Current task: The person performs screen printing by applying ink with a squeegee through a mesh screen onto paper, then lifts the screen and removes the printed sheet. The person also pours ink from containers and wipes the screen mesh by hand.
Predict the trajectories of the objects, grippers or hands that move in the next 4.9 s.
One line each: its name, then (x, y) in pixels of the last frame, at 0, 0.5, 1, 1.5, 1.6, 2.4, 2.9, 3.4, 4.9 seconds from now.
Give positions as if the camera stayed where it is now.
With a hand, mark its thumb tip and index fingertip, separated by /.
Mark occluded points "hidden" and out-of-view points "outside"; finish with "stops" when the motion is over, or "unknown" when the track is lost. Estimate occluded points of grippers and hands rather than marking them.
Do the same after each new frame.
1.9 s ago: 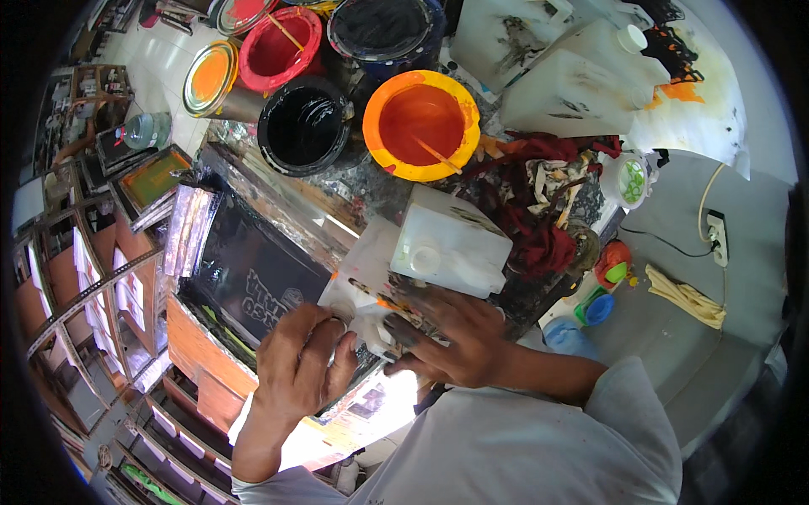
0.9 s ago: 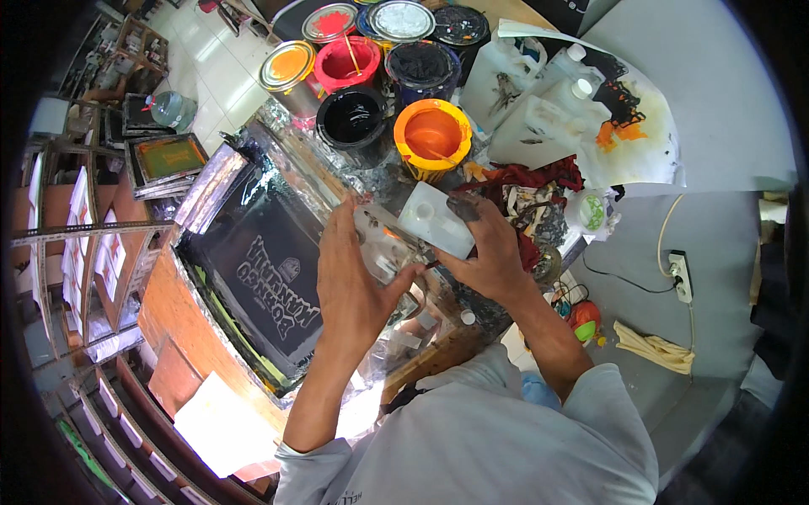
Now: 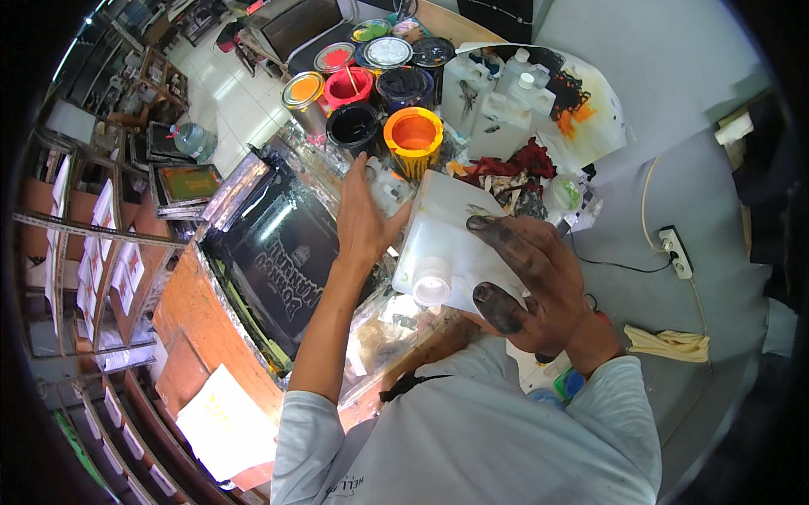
white plastic jug with label: (453, 246) (447, 269) (436, 270) (443, 262) (439, 261) (435, 245) (429, 210) (438, 209) (437, 213)
small clear jug plug: (431, 289) (418, 311) (405, 304) (413, 296) (415, 294) (416, 236) hidden hidden hidden
left hand: (410, 203)/(359, 156) (415, 195)/(362, 146) (389, 326)/(354, 293) (428, 298)/(403, 303) (431, 307)/(389, 324) (399, 269)/(363, 248) (408, 214)/(410, 200) (408, 223)/(411, 213) (407, 220)/(408, 207)
right hand: (474, 291)/(478, 285) (463, 314)/(464, 316) (450, 325)/(451, 309) (451, 315)/(455, 296) (453, 318)/(457, 296) (444, 273)/(453, 241) (434, 231)/(439, 200) (403, 137)/(396, 123) (426, 239)/(444, 201)

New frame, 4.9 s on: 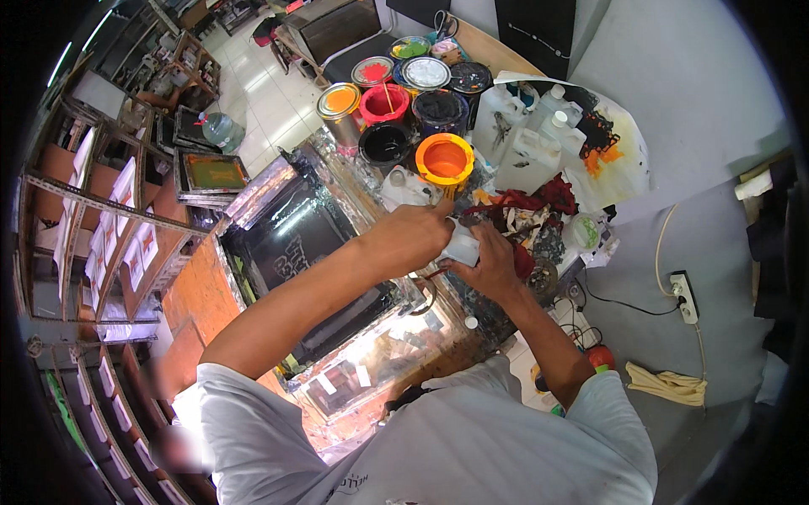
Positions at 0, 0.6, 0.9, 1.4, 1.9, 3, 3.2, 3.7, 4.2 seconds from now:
ink-stained plastic jug: (408, 191) (408, 191) (408, 191) (411, 201) (422, 206) (404, 198) stops
small clear jug plug: hidden hidden hidden (357, 232) hidden (422, 225) (438, 222) (439, 221) hidden
left hand: (430, 245)/(432, 233) (432, 245)/(434, 225) (437, 230)/(434, 226) (357, 228)/(358, 224) (406, 191)/(396, 174) (426, 233)/(425, 217) (441, 236)/(440, 217) (442, 237)/(443, 221) (452, 233)/(453, 221)
right hand: (446, 265)/(468, 230) (442, 265)/(466, 232) (451, 265)/(469, 233) (416, 181)/(410, 178) (412, 181)/(411, 174) (460, 235)/(450, 228) (459, 234)/(446, 226) (454, 232)/(452, 223) (462, 225)/(464, 221)

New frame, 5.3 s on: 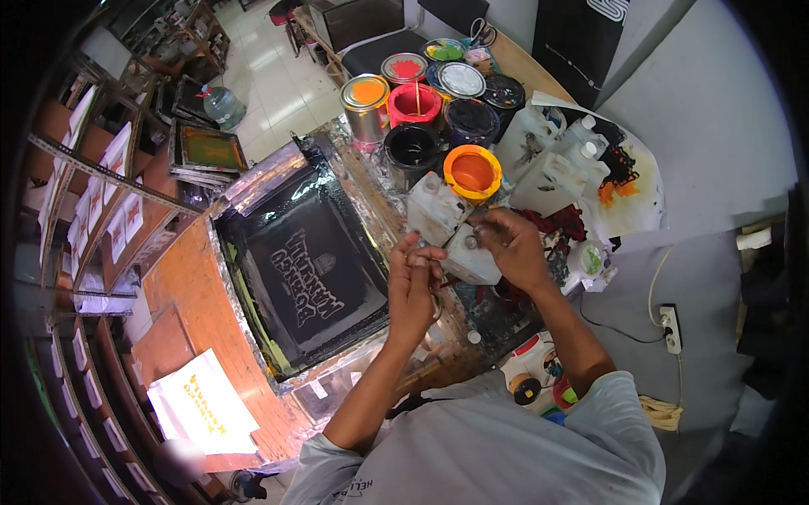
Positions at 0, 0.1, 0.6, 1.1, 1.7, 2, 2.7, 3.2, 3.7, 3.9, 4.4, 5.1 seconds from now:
ink-stained plastic jug: (436, 208) (436, 208) (428, 203) (477, 120) (472, 77) (457, 75) (479, 99) (492, 151) (548, 227) (552, 245) (549, 277) (574, 284)
left hand: (423, 253)/(419, 235) (410, 249)/(406, 235) (370, 249)/(368, 249) (334, 280)/(355, 280) (339, 305)/(352, 305) (343, 304)/(356, 302) (360, 295)/(362, 287) (355, 229)/(352, 214) (507, 207)/(507, 179) (521, 223)/(523, 193) (527, 244)/(537, 216) (547, 245)/(556, 243)
right hand: (477, 233)/(476, 219) (471, 220)/(477, 199) (435, 213)/(456, 164) (471, 106)/(492, 56) (426, 125)/(415, 115) (411, 124)/(408, 117) (436, 142)/(419, 110) (462, 141)/(480, 83) (526, 255)/(567, 198) (530, 268)/(573, 216) (535, 279)/(577, 241) (540, 303)/(588, 265)

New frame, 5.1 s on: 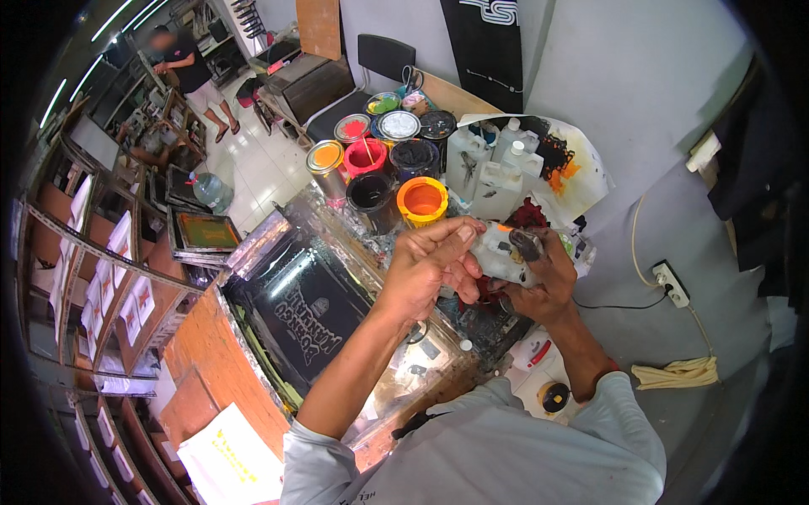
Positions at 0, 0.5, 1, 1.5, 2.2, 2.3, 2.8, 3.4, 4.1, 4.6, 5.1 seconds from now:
ink-stained plastic jug: (503, 255) (491, 181) (458, 170) (456, 160) stops
dark red rag: (484, 285) (484, 285) (484, 285) (484, 285) (496, 276) (499, 273) (509, 263) (473, 255) stops
small black wiping cloth: hidden hidden hidden hidden hidden hidden hidden hidden (340, 153) (294, 266) (279, 284)
left hand: (465, 229)/(481, 228) (328, 254)/(302, 220) (412, 387)/(443, 277) (568, 436)/(600, 391) (505, 273)/(512, 279) (506, 274)/(511, 278) (507, 266)/(508, 266) (446, 364)/(446, 347) (327, 463)/(316, 480) (328, 458)/(317, 474) (324, 458)/(312, 474)
right hand: (486, 283)/(509, 235) (493, 153)/(523, 135) (450, 169)/(472, 145) (505, 279)/(500, 268) (512, 290)/(515, 270) (519, 286)/(521, 261) (517, 268)/(513, 252) (434, 165)/(428, 154) (374, 142)/(367, 133) (308, 264)/(305, 260) (418, 288)/(454, 239)

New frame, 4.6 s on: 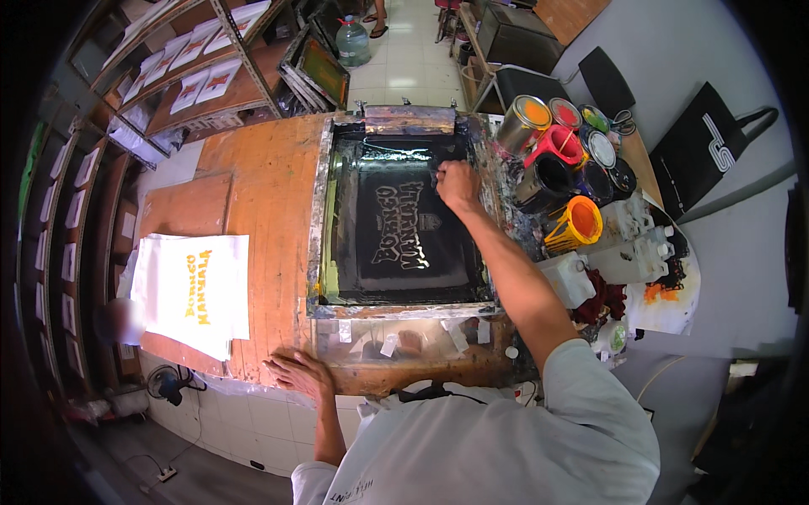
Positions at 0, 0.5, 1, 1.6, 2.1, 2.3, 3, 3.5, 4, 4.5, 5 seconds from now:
white plastic jug with label: (565, 279) (559, 280) (542, 255) (522, 244) (512, 236) (518, 243) (521, 248) (537, 228) (555, 237) stops
small black wiping cloth: (436, 169) (453, 179) (453, 179) (453, 179) (453, 179) (453, 179) (453, 179) (453, 179) (453, 179) (437, 173) (428, 173)
right hand: (441, 177)/(441, 171) (539, 283)/(602, 275) (535, 262)/(576, 230) (495, 232)/(502, 190) (479, 224)/(489, 181) (484, 227)/(495, 184) (490, 234)/(498, 191) (536, 232)/(575, 193) (558, 254)/(597, 253) (443, 187)/(436, 172) (436, 184)/(432, 177)

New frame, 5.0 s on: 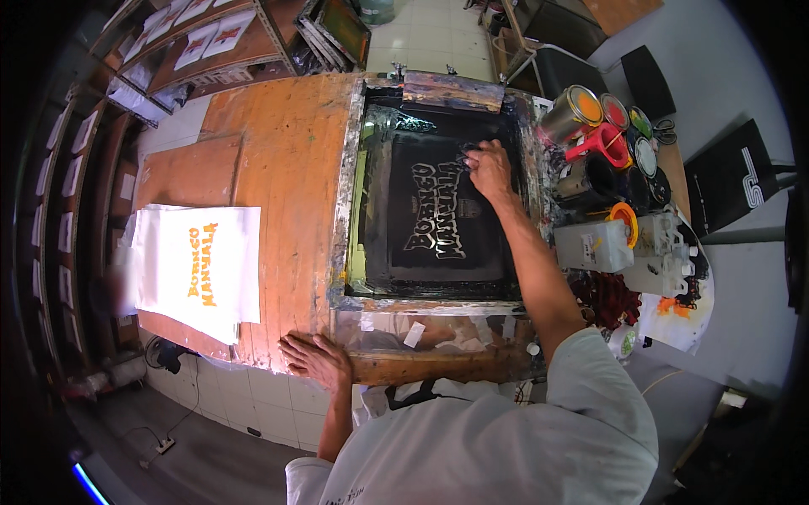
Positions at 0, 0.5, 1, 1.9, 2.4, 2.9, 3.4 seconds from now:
small black wiping cloth: (468, 154) (408, 147) (407, 243) (417, 218) (439, 183) (432, 216) (454, 178)
left hand: (316, 335)/(286, 338) (315, 334)/(285, 338) (315, 332)/(285, 336) (315, 336)/(284, 339) (310, 344)/(279, 345) (350, 394)/(333, 389) (360, 407)/(356, 403)
right hand: (470, 163)/(466, 155) (406, 152)/(403, 144) (412, 255)/(406, 251) (429, 223)/(422, 220) (450, 186)/(440, 182) (437, 232)/(439, 230) (461, 182)/(457, 180)

